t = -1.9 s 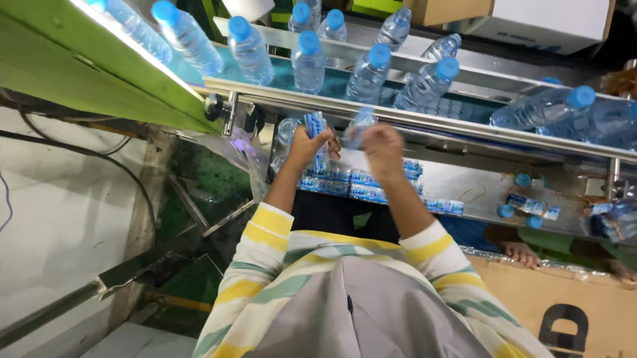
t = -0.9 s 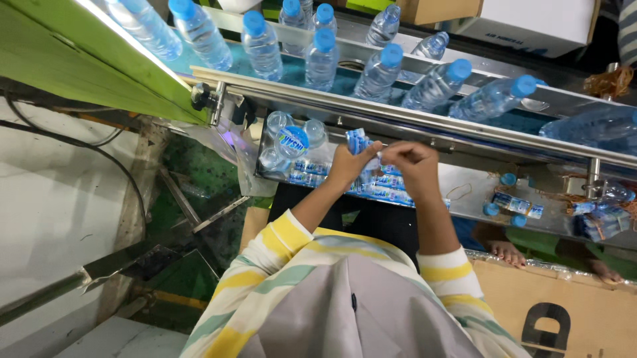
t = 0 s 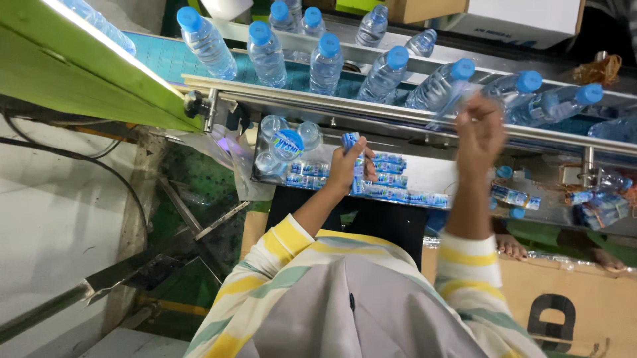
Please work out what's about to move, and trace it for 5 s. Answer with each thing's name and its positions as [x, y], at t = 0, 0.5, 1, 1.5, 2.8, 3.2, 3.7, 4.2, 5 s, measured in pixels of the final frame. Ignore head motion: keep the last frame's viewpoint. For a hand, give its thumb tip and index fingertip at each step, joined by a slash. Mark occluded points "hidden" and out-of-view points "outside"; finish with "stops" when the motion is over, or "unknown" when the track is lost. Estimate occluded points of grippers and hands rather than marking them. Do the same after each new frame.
bundle of blue sleeve labels: [354, 161] [359, 159] [354, 156] [361, 163] [371, 161] [372, 163] stops
blue sleeve label: hidden hidden hidden hidden [419, 156] [503, 72] [529, 91] hidden hidden
left hand: [365, 143]/[372, 156] [375, 151]/[377, 153] [374, 143]/[369, 160] [375, 146]/[379, 161] [401, 152]/[393, 163] [390, 153]/[392, 163] [386, 160]/[394, 171] [393, 160]/[389, 161] [382, 165]/[395, 155]
right hand: [457, 108]/[463, 105] [462, 96]/[536, 65] [394, 138]/[397, 132] [472, 90]/[477, 91] [425, 150]/[430, 151] [532, 72]/[530, 66] [517, 84]/[550, 75] [429, 147]/[456, 133] [448, 72]/[465, 62]

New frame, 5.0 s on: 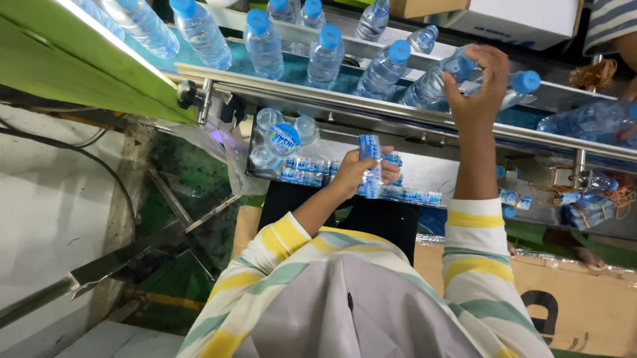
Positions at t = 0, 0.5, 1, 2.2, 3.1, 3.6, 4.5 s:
bundle of blue sleeve labels: [370, 164] [373, 160] [366, 161] [369, 157] [369, 158] [350, 149] [367, 159]
left hand: [379, 161]/[392, 152] [391, 159]/[387, 162] [377, 139]/[385, 160] [393, 151]/[377, 160] [391, 150]/[392, 149] [366, 137]/[361, 152] [375, 158]/[389, 151]
right hand: [450, 69]/[468, 59] [454, 100]/[536, 65] [437, 106]/[441, 108] [465, 113]/[521, 109] [439, 97]/[509, 73] [369, 152]/[381, 136] [457, 81]/[500, 53]

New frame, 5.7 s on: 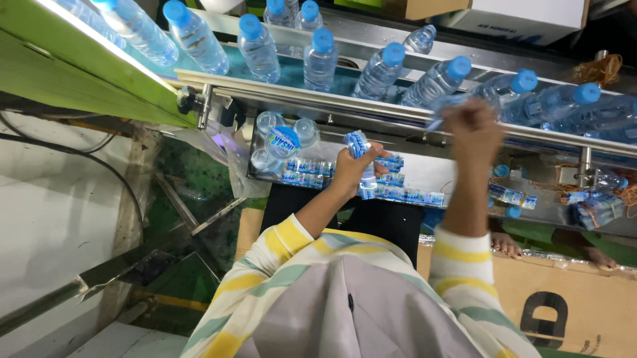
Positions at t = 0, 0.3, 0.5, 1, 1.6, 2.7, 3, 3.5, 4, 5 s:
bundle of blue sleeve labels: [362, 159] [364, 161] [367, 168] [377, 165] [368, 158] [371, 164] [368, 167] [371, 160] [344, 157] [352, 165]
blue sleeve label: [447, 109] [487, 72] [486, 76] hidden hidden hidden hidden hidden hidden hidden
blue sleeve label: hidden hidden hidden hidden hidden [421, 134] [467, 64] hidden hidden hidden
left hand: [382, 147]/[382, 148] [380, 147]/[384, 151] [380, 156]/[389, 157] [392, 160]/[396, 150] [390, 142]/[385, 162] [386, 146]/[392, 160] [375, 166]/[389, 163] [391, 151]/[383, 159] [353, 134]/[363, 151] [361, 162]/[373, 158]
right hand: [445, 112]/[449, 108] [497, 80]/[488, 76] [512, 64]/[510, 63] [507, 105]/[585, 73] [422, 144]/[427, 142] [445, 128]/[440, 138] [464, 67]/[475, 54] [425, 139]/[463, 122] [390, 72]/[392, 68] [430, 86]/[480, 44]

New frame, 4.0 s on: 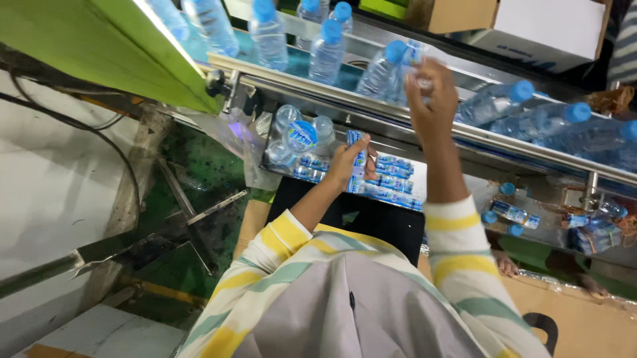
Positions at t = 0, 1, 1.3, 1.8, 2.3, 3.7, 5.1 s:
bundle of blue sleeve labels: [356, 159] [363, 168] [372, 165] [368, 167] [368, 159] [337, 137] [323, 143]
left hand: [368, 137]/[376, 155] [372, 166]/[384, 163] [388, 158]/[390, 158] [382, 151]/[390, 164] [384, 152]/[385, 148] [357, 128]/[351, 141] [333, 126]/[341, 140]
right hand: [414, 79]/[417, 76] [448, 98]/[502, 63] [455, 121]/[522, 107] [446, 94]/[443, 101] [433, 102]/[500, 71] [366, 141]/[368, 138] [475, 95]/[477, 96]

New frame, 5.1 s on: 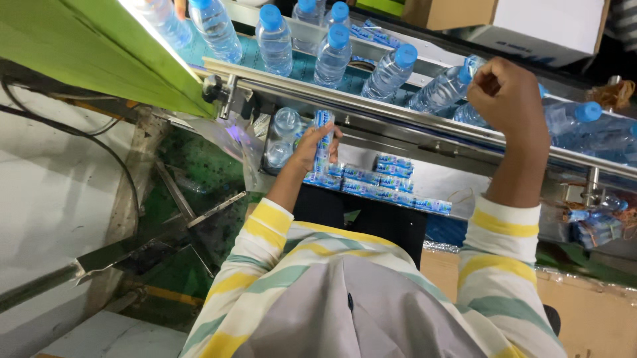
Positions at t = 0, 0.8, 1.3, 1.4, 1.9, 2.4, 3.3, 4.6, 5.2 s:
bundle of blue sleeve labels: [322, 142] [300, 126] [296, 122] [302, 131] [382, 157] [391, 150] [403, 165] [406, 163] [393, 162]
left hand: [332, 125]/[341, 138] [298, 104]/[315, 113] [304, 118]/[312, 102] [311, 119]/[317, 108] [404, 160]/[388, 168] [410, 150]/[393, 160] [418, 165]/[421, 159] [428, 158]/[427, 164] [412, 146]/[411, 168]
right hand: [476, 90]/[479, 92] [501, 97]/[557, 77] unknown

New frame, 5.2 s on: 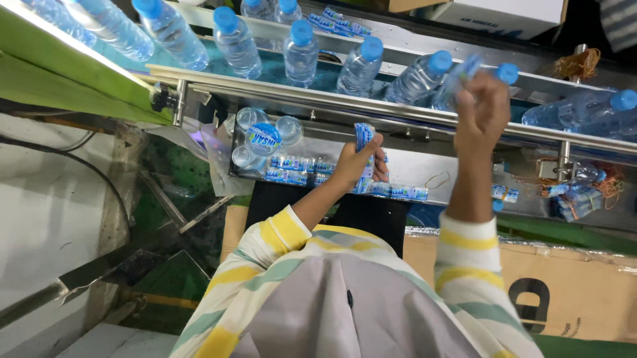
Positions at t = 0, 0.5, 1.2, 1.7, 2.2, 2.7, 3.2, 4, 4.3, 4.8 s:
bundle of blue sleeve labels: [364, 153] [368, 158] [365, 145] [350, 149] [348, 139] [339, 150] [345, 149] [333, 145] [333, 147] [329, 137]
blue sleeve label: [462, 78] [480, 66] hidden hidden hidden hidden hidden hidden hidden hidden
blue sleeve label: hidden hidden [383, 163] [392, 54] hidden hidden hidden hidden hidden hidden
blue sleeve label: hidden hidden hidden hidden [362, 157] [376, 84] [399, 67] hidden hidden hidden
left hand: [381, 136]/[383, 158] [374, 160]/[390, 156] [384, 144]/[377, 160] [363, 148]/[371, 151] [368, 137]/[360, 145] [348, 130]/[358, 147] [352, 145]/[355, 136] [344, 130]/[352, 143] [343, 141]/[354, 136] [359, 129]/[352, 140]
right hand: [462, 88]/[464, 93] [479, 69]/[485, 70] [387, 157]/[393, 149] [382, 60]/[393, 38] [366, 144]/[375, 128] [383, 86]/[390, 88] [377, 76]/[414, 27] [366, 63]/[371, 58] [358, 51]/[367, 36] [380, 110]/[420, 85]

